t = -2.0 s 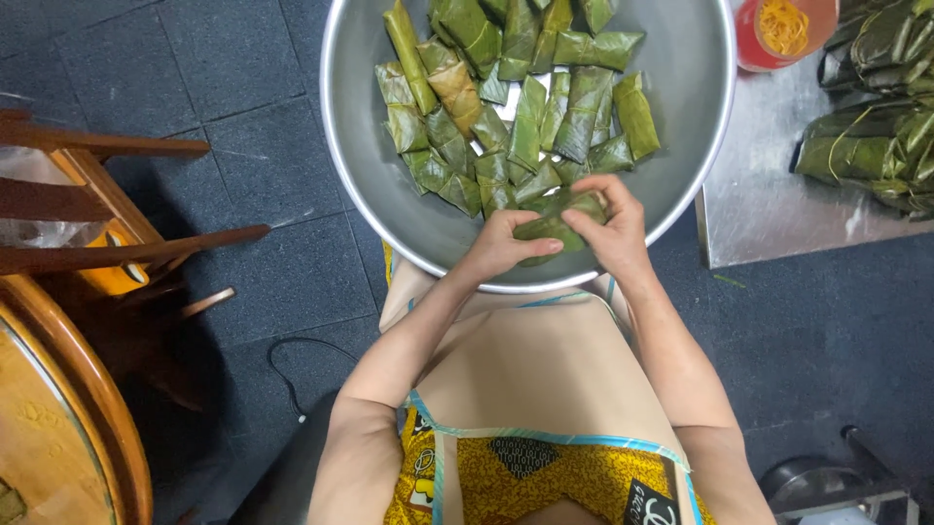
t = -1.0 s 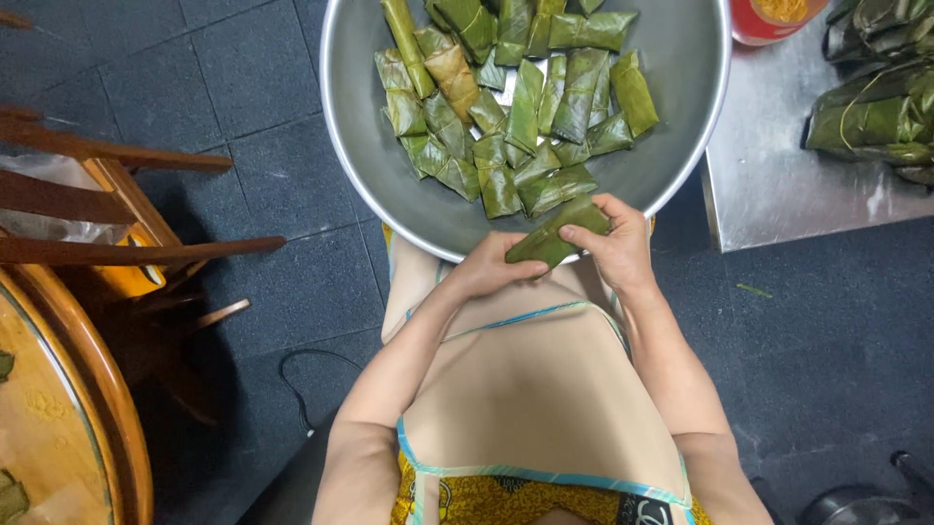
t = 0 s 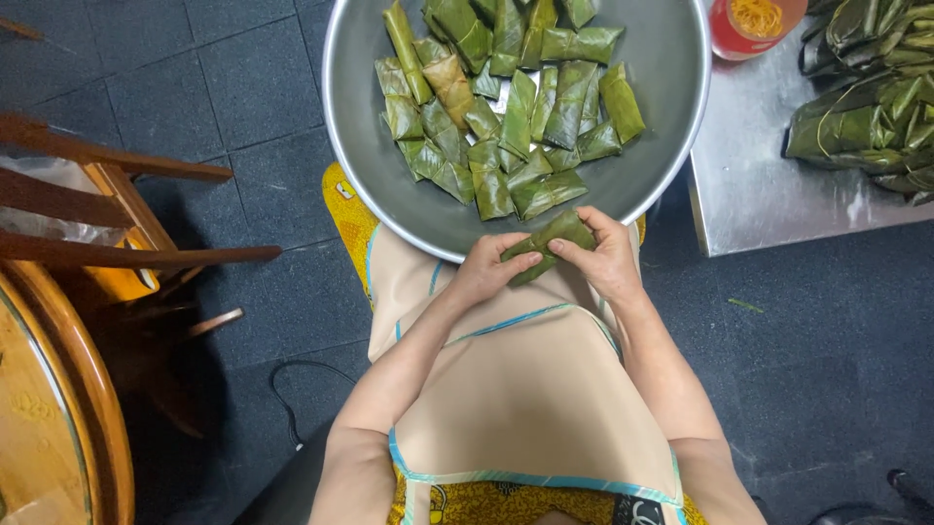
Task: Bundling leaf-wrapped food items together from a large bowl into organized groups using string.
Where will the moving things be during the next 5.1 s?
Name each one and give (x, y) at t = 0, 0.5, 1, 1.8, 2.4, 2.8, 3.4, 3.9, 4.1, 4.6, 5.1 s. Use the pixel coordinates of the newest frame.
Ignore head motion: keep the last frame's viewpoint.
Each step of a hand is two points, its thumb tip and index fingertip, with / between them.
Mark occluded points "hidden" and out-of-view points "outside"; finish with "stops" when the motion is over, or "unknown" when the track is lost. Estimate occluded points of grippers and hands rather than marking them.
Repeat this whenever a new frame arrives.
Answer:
green leaf-wrapped parcel: (547, 246) (559, 255) (553, 245) (562, 159) (505, 191) (495, 188) (490, 182) (491, 183) (544, 162) (567, 222) (528, 211)
thin yellow rubber band: hidden hidden hidden hidden hidden hidden hidden (771, 3) (599, 117) (573, 191) (544, 183)
left hand: (540, 257)/(544, 243) (553, 264)/(557, 257) (546, 255)/(552, 250) (560, 223)/(564, 197) (506, 200)/(505, 179) (499, 194)/(496, 167) (492, 188)/(491, 168) (489, 182)/(492, 161) (547, 160)/(538, 130) (569, 236)/(561, 184) (531, 235)/(535, 179)
right hand: (548, 244)/(559, 222) (558, 242)/(562, 228) (554, 226)/(553, 219) (562, 175)/(566, 153) (760, 54)/(765, 31) outside/(758, 5) (758, 12)/(771, 4) outside/(765, 8) (605, 121)/(611, 112) (575, 142)/(572, 119) (558, 197)/(571, 210)

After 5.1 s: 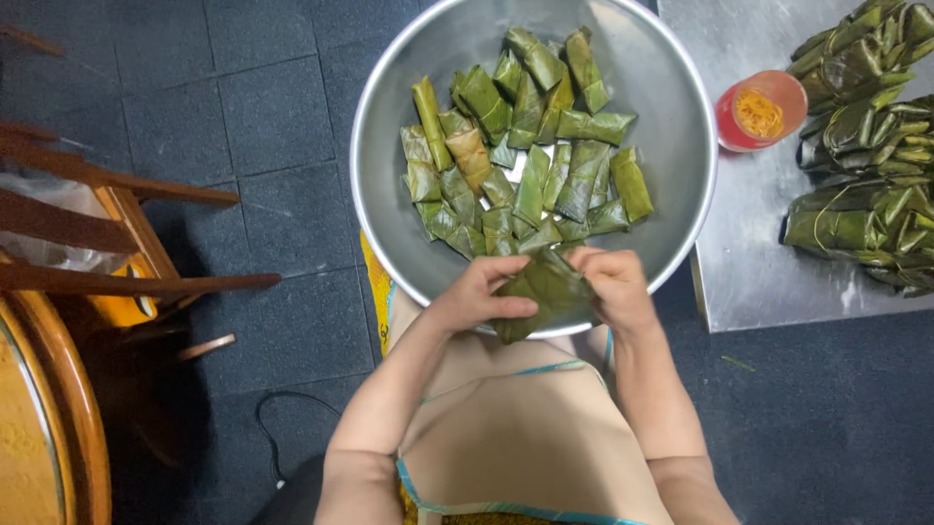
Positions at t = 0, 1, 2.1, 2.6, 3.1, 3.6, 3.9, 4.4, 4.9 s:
green leaf-wrapped parcel: (543, 293) (532, 263) (537, 254) (665, 223) (669, 246) (599, 233) (591, 236) (551, 252) (520, 253)
gray-green leaf-wrapped parcel: (581, 179) (581, 179) (581, 179) (581, 179) (583, 204) (556, 227) (544, 237) (515, 242) (488, 253)
thin yellow rubber band: (559, 267) (538, 261) (534, 249) hidden hidden hidden hidden hidden hidden
left hand: (546, 319)/(550, 263) (538, 268)/(534, 244) (524, 255)/(522, 233) (579, 195)/(556, 172) (600, 208)/(583, 186) (572, 252)/(551, 209) (556, 270)/(531, 226) (529, 250)/(523, 228) (521, 266)/(508, 243)
right hand: (572, 281)/(585, 295) (552, 274)/(561, 262) (540, 260)/(550, 236) (668, 220)/(673, 207) (669, 244)/(679, 224) (599, 240)/(614, 209) (587, 254)/(605, 213) (553, 267)/(563, 223) (523, 265)/(530, 232)

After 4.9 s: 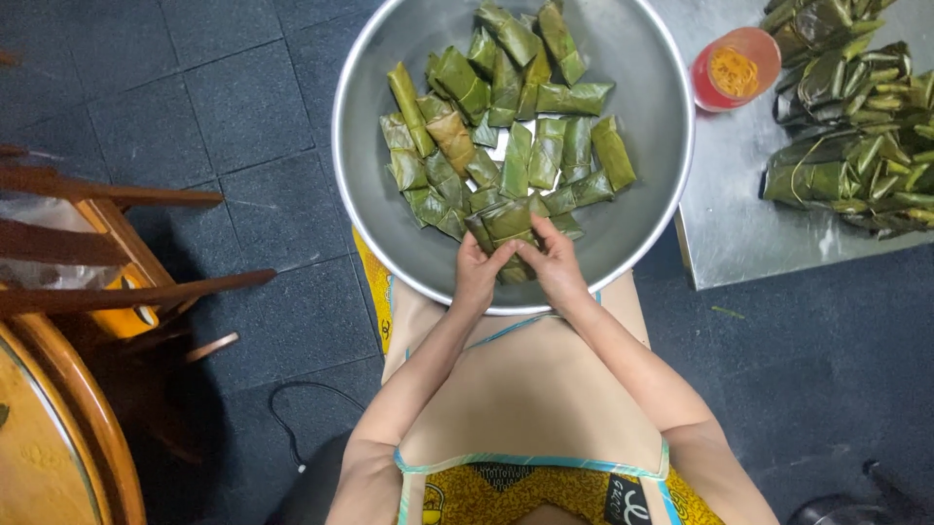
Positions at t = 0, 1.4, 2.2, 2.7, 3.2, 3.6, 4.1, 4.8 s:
green leaf-wrapped parcel: (509, 230) (494, 237) (490, 262) (457, 259) (455, 257) (453, 255) (476, 239) (481, 250)
yellow-green leaf-wrapped parcel: (611, 153) (524, 224) (513, 246) (486, 245) (477, 243) (478, 243) hidden hidden
dark green leaf-wrapped parcel: (590, 190) (590, 190) (590, 190) (580, 203) (574, 190) (572, 211) (521, 224) (500, 230)
left hand: (512, 243)/(497, 221) (490, 227)/(493, 204) (496, 267)/(485, 232) (461, 246)/(471, 227) (449, 249)/(474, 224) (448, 246)/(468, 224) (492, 238)/(480, 218) (498, 250)/(483, 229)
right hand: (514, 243)/(518, 210) (519, 220)/(529, 180) (500, 247)/(507, 212) (590, 208)/(588, 188) (558, 213)/(560, 182) (568, 200)/(562, 192) (526, 234)/(531, 201) (518, 239)/(513, 226)

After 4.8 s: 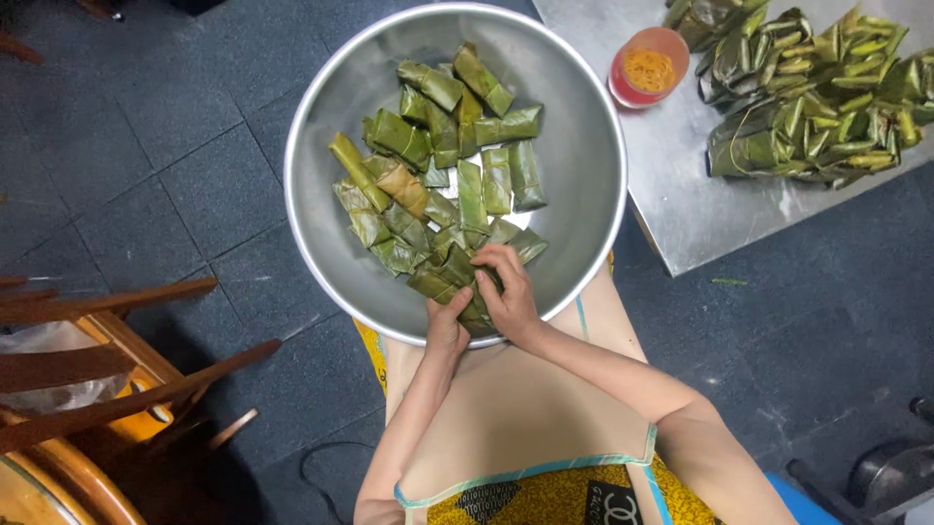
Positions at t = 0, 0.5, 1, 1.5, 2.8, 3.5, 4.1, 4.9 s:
green leaf-wrapped parcel: (451, 289) (412, 302) (409, 300) (419, 300) (445, 296) (423, 310) (415, 313) (422, 306)
dark green leaf-wrapped parcel: (463, 267) (420, 270) hidden hidden hidden hidden hidden hidden
broad green leaf-wrapped parcel: (508, 127) (508, 127) (506, 135) (497, 191) (460, 279) (439, 290) (432, 290) (441, 283)
left hand: (470, 283)/(453, 266) (408, 294)/(414, 268) (400, 300)/(414, 273) (408, 309)/(427, 272) (438, 307)/(456, 271) (409, 321)/(431, 268) (395, 329)/(421, 268) (403, 324)/(430, 249)
right hand: (480, 273)/(472, 262) (533, 148)/(531, 143) (506, 160)/(520, 143) (486, 212)/(487, 179) (471, 265)/(461, 254) (641, 70)/(639, 67) (647, 64)/(655, 61) (659, 63)/(657, 58)

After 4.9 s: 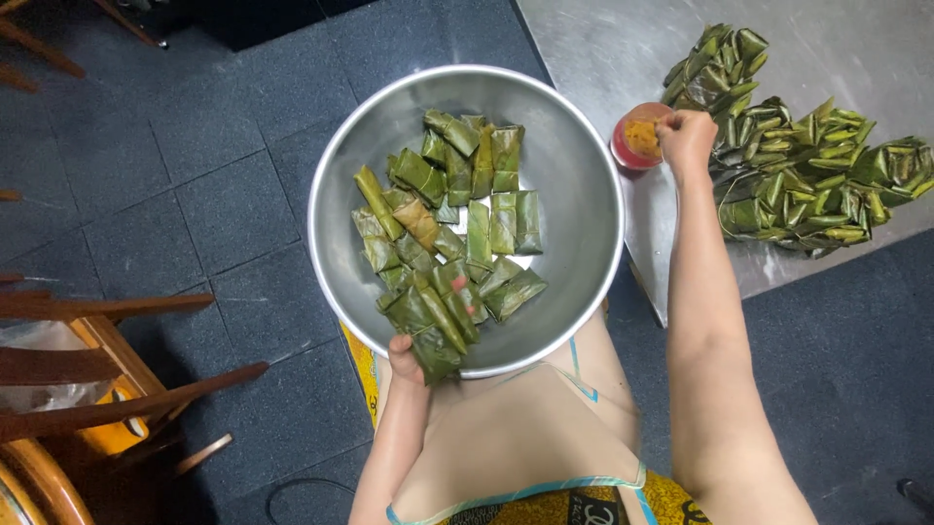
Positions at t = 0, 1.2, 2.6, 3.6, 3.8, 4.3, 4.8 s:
green leaf-wrapped parcel: (430, 322) (461, 301) (408, 355) (458, 349) (482, 361) (459, 345) (475, 345)
thin yellow rubber band: (655, 128) (495, 273) (517, 295) (567, 307) (505, 327) (488, 360) hidden
left hand: (412, 337)/(443, 270) (457, 306)/(483, 271) (373, 377)/(423, 308) (451, 362)/(468, 323) (496, 384)/(503, 341) (468, 346)/(473, 319) (488, 340)/(479, 317)
right hand: (659, 128)/(658, 123) (496, 278)/(499, 260) (590, 259)/(578, 269) (570, 355)/(540, 245) (517, 393)/(479, 284) (509, 374)/(504, 379) (477, 359)/(478, 298)

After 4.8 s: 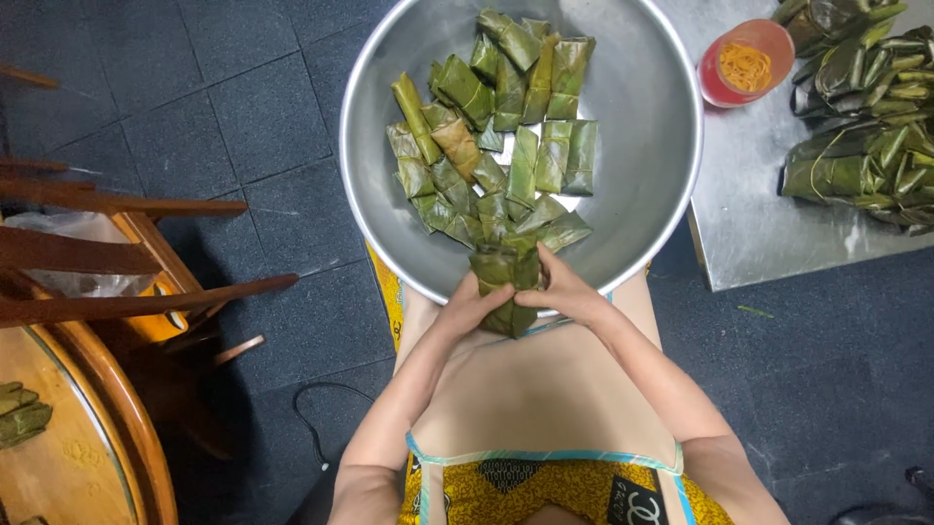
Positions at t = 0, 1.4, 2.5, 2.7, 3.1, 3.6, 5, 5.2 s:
green leaf-wrapped parcel: (506, 289) (518, 258) (518, 258) (518, 258) (518, 258) (518, 258) hidden hidden
glossy green leaf-wrapped parcel: (560, 233) (517, 201) (542, 223) (538, 226) (530, 194) (520, 204) (545, 221) (547, 223)
left hand: (520, 284)/(512, 258) (503, 199)/(492, 168) (535, 219)/(526, 209) (517, 207)/(519, 207) (516, 207)/(517, 207) (499, 198)/(505, 187) (527, 228)/(520, 210) (529, 228)/(524, 208)
right hand: (506, 302)/(514, 238) (525, 209)/(515, 159) (556, 208)/(556, 207) (556, 201)/(557, 192) (530, 207)/(532, 206) (560, 232)/(546, 233) (538, 219)/(549, 207) (548, 211)/(556, 204)

